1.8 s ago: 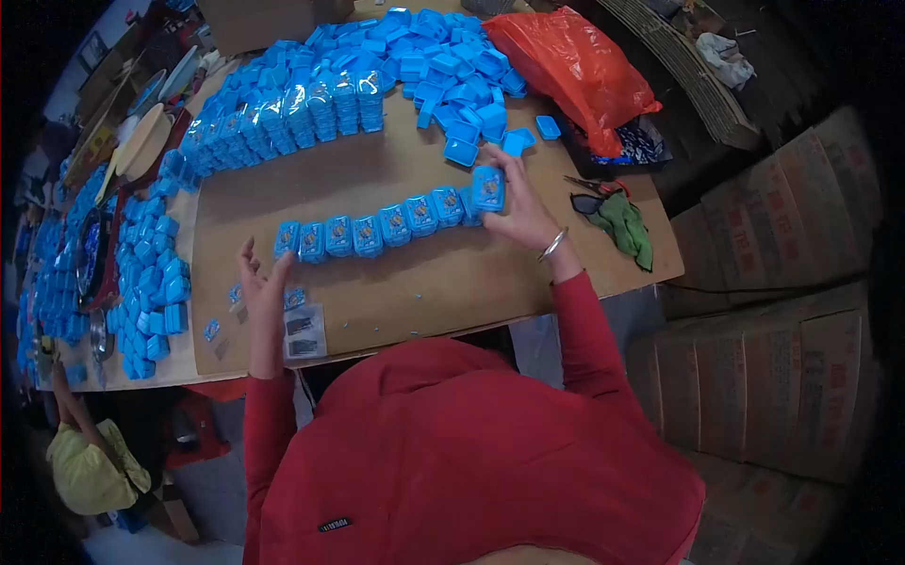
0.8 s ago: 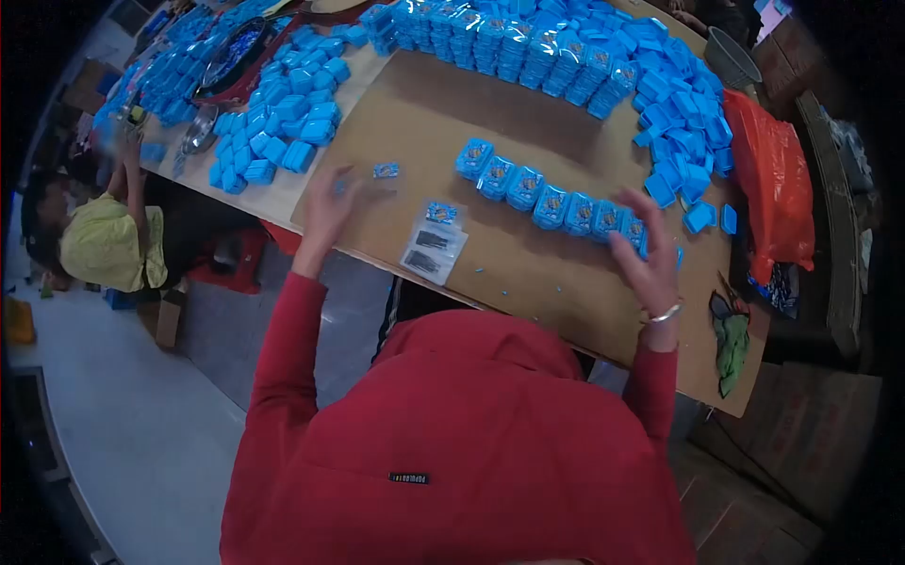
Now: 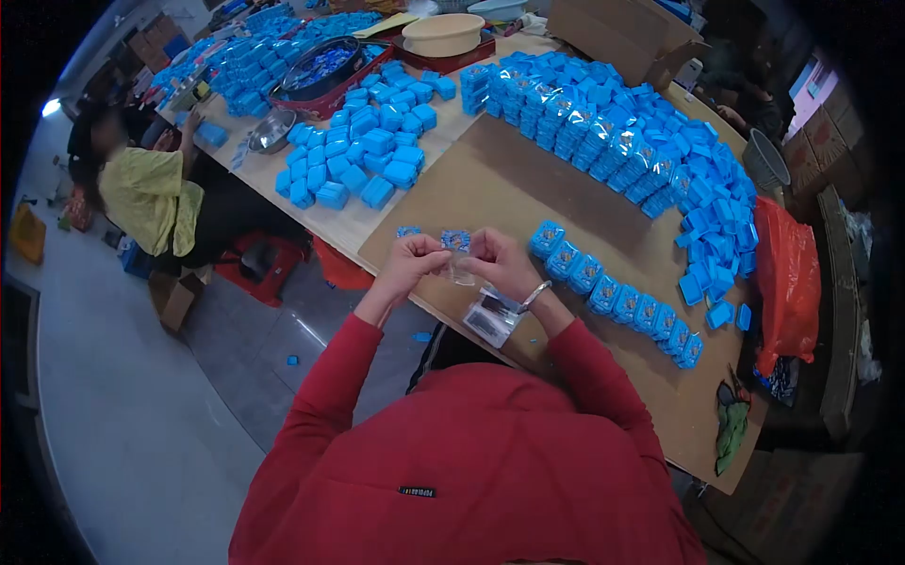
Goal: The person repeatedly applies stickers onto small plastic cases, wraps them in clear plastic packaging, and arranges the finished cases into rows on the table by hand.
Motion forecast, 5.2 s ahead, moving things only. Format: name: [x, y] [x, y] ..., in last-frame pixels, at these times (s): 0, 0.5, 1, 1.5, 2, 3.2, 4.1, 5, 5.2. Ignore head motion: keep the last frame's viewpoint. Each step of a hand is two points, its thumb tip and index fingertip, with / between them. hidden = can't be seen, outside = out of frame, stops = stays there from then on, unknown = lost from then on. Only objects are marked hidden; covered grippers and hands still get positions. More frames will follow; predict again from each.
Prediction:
blue plastic case: [376, 192] [376, 192] [382, 192] [444, 237] [444, 237] [477, 275] [521, 289] [559, 300] [567, 304]
clear printed wrapper: [455, 250] [457, 246] [484, 251] [478, 261] [495, 265] [487, 271] [521, 285] [557, 300] [566, 304]
left hand: [448, 256]/[443, 257] [447, 247]/[444, 258] [386, 201]/[370, 192] [458, 266]/[461, 253] [466, 263]/[471, 261] [457, 264]/[461, 250] [524, 297]/[517, 253] [545, 316]/[542, 271] [557, 317]/[555, 271]
right hand: [463, 258]/[470, 257] [475, 248]/[481, 246] [500, 257]/[501, 250] [492, 264]/[496, 254] [491, 272]/[487, 265] [502, 272]/[502, 265] [500, 320]/[554, 237] [540, 328]/[592, 248] [546, 330]/[604, 252]

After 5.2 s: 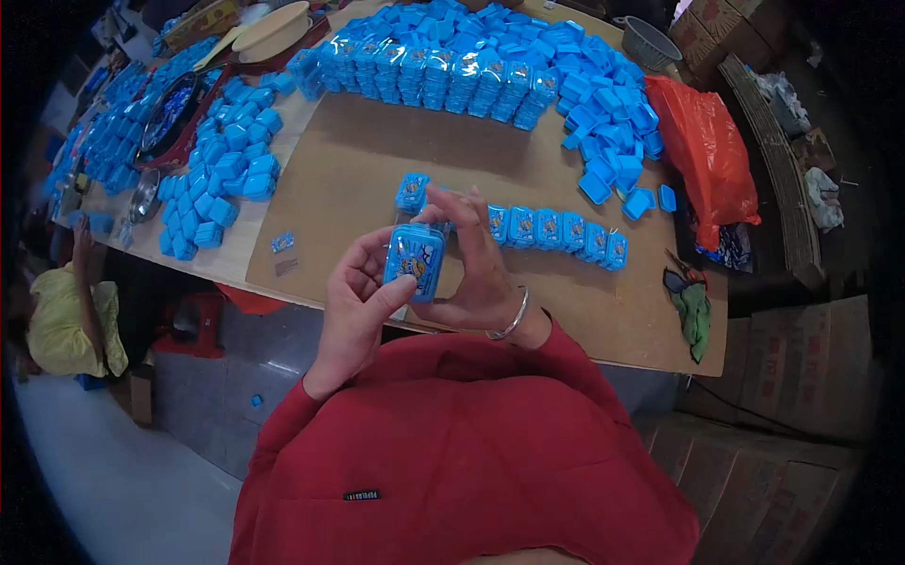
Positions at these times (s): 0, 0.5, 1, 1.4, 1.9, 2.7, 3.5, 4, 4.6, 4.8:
blue plastic case: [414, 261] [487, 261] [630, 244] stops
clear printed wrapper: [414, 261] [487, 261] [630, 244] stops
blue plastic case: [257, 186] [257, 186] [257, 186] [257, 186] [257, 186] [257, 186] [257, 186] [257, 186] [316, 235] [322, 252]
clear printed wrapper: [284, 249] [284, 249] [284, 249] [280, 245] [322, 246] [348, 248] [356, 251] [363, 251] [384, 248] [381, 250]
left hand: [409, 279]/[398, 229] [478, 281]/[468, 230] [440, 264]/[432, 230] [289, 248]/[271, 238] [314, 261]/[311, 263] [343, 265]/[342, 279] [326, 258]/[339, 270] [332, 253]/[341, 253] [329, 244]/[296, 220] [332, 268]/[316, 234]
right hand: [415, 293]/[431, 189] [485, 280]/[511, 211] [625, 266]/[629, 218] [623, 250]/[646, 195] [351, 255]/[355, 232] [361, 240]/[373, 233] [370, 234]/[373, 233] [364, 254]/[360, 250] [390, 257]/[387, 248] [381, 259]/[379, 248]

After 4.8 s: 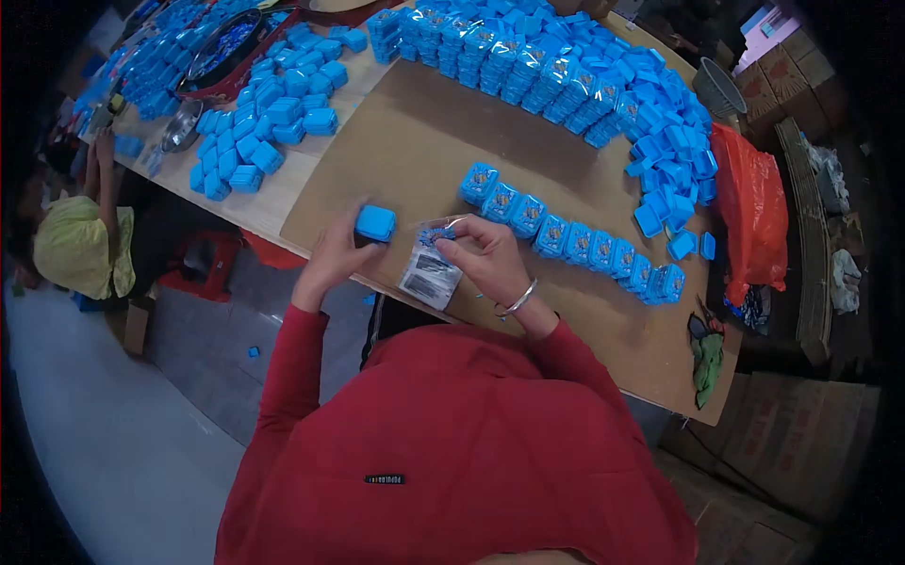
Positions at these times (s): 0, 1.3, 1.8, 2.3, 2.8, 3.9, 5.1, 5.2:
blue plastic case: [375, 223] [421, 236] [464, 251] [516, 270] [652, 272] stops
clear printed wrapper: [440, 236] [457, 230] [473, 252] [525, 273] [654, 273] stops
clear printed wrapper: hidden hidden hidden hidden hidden [375, 224] [377, 209] [380, 205]
left hand: [383, 243]/[373, 204] [425, 251]/[411, 210] [463, 262]/[454, 219] [518, 280]/[511, 234] [458, 260]/[452, 227] [357, 221]/[355, 222] [366, 208]/[360, 218] [372, 210]/[364, 217]
right hand: [441, 246]/[441, 234] [439, 274]/[486, 190] [459, 288]/[515, 193] [509, 291]/[544, 221] [647, 294]/[658, 244] [387, 216]/[393, 208] [396, 194]/[402, 198] [385, 200]/[386, 201]

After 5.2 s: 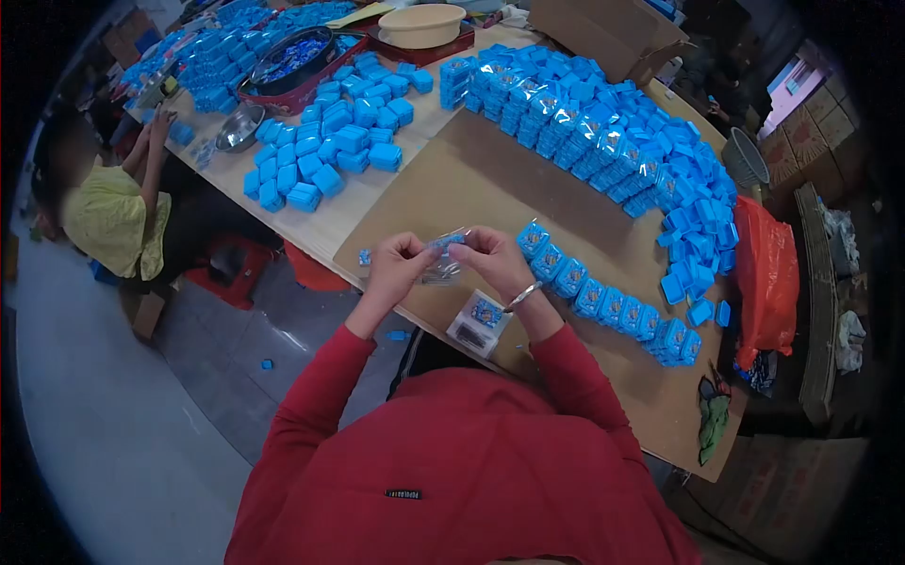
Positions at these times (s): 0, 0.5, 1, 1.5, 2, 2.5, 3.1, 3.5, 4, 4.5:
blue plastic case: [386, 157] [393, 159] [448, 224] [480, 256] [502, 280] [554, 309] [631, 332] [655, 348] [650, 331] [643, 310]
clear printed wrapper: [445, 250] [505, 247] [507, 228] [530, 257] [544, 282] [581, 318] [650, 341] [667, 354] [656, 334] [643, 310]
left hand: [436, 254]/[427, 259] [392, 180]/[402, 150] [449, 251]/[443, 220] [469, 263]/[470, 232] [489, 291]/[480, 250] [541, 306]/[537, 254] [590, 333]/[587, 291] [602, 355]/[603, 315] [462, 283]/[459, 264] [383, 283]/[377, 264]
right hand: [453, 247]/[452, 248] [499, 269]/[492, 263] [497, 258]/[497, 248] [523, 260]/[519, 255] [532, 286]/[530, 282] [522, 328]/[600, 259] [588, 345]/[662, 290] [612, 351]/[645, 298] [637, 336]/[657, 297] [442, 249]/[444, 240]

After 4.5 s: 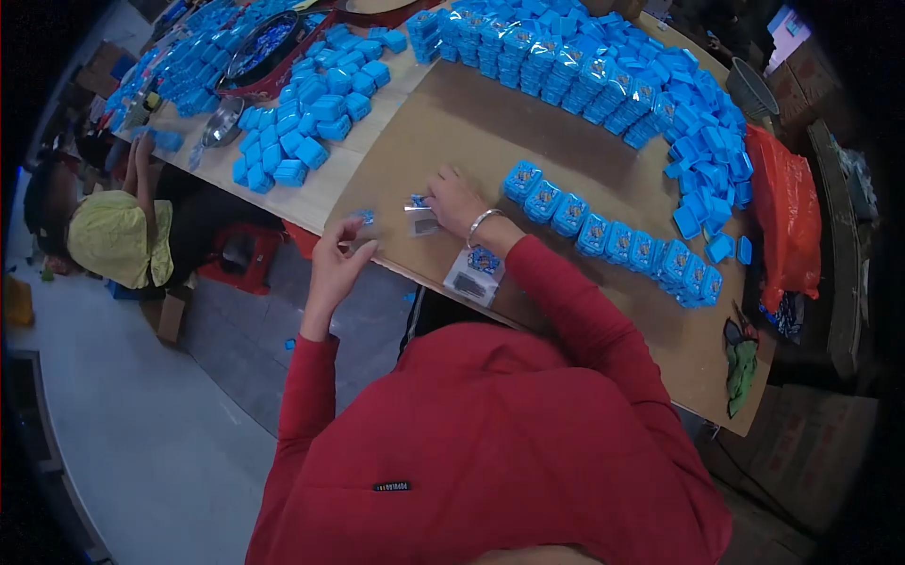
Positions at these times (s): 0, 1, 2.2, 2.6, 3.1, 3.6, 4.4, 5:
blue plastic case: [311, 153] [311, 153] [311, 153] [379, 185] [383, 194] [395, 209] [442, 219] [523, 236]
clear printed wrapper: [421, 212] [418, 192] [407, 179] [414, 187] [415, 188] [420, 190] [445, 211] [529, 236]
left hand: [370, 242]/[362, 224] [404, 189]/[396, 202] [388, 195]/[389, 182] [370, 194]/[353, 189] [364, 194]/[366, 186] [374, 211]/[376, 197] [447, 213]/[439, 178] [513, 255]/[505, 212]
right hand: [431, 201]/[432, 191] [433, 188]/[439, 187] [434, 191]/[435, 186] [427, 199]/[426, 193] [427, 206]/[426, 199] [431, 194]/[422, 189] [436, 246]/[454, 151] [511, 271]/[543, 184]

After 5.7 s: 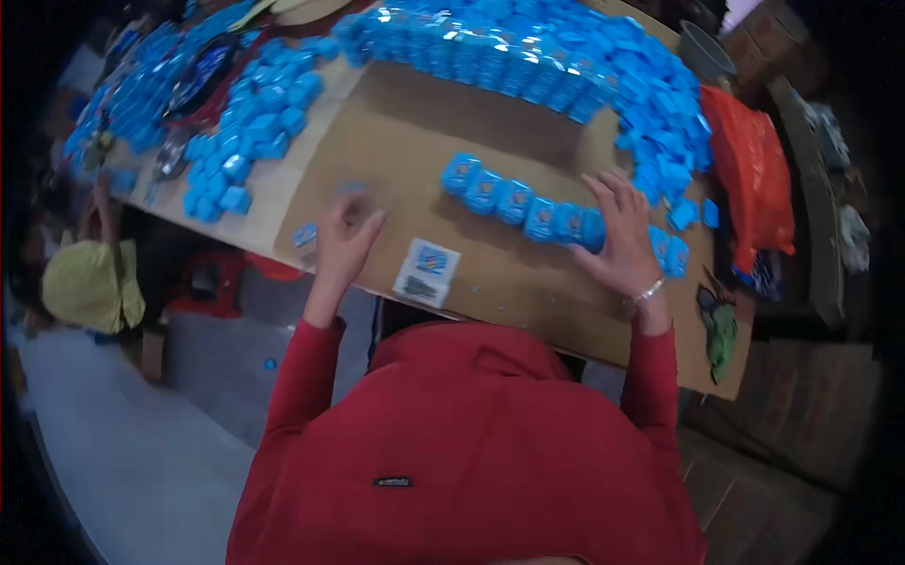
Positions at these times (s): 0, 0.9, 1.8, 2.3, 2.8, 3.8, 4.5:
blue plastic case: [235, 201] [235, 201] [235, 201] [352, 207] [354, 225] [387, 231] [422, 229]
clear printed wrapper: [352, 194] [372, 196] [369, 230] [380, 202] [379, 206] [385, 226] [419, 226]
left hand: [377, 219]/[365, 196] [346, 211]/[348, 223] [346, 234]/[353, 224] [331, 211]/[317, 197] [326, 226]/[332, 214] [374, 238]/[367, 199] [418, 239]/[402, 195]
right hand: [572, 241]/[578, 179] [376, 205]/[375, 201] [382, 224]/[384, 201] [384, 221]/[382, 216] [384, 224]/[384, 213] [375, 263]/[383, 170] [425, 260]/[439, 168]

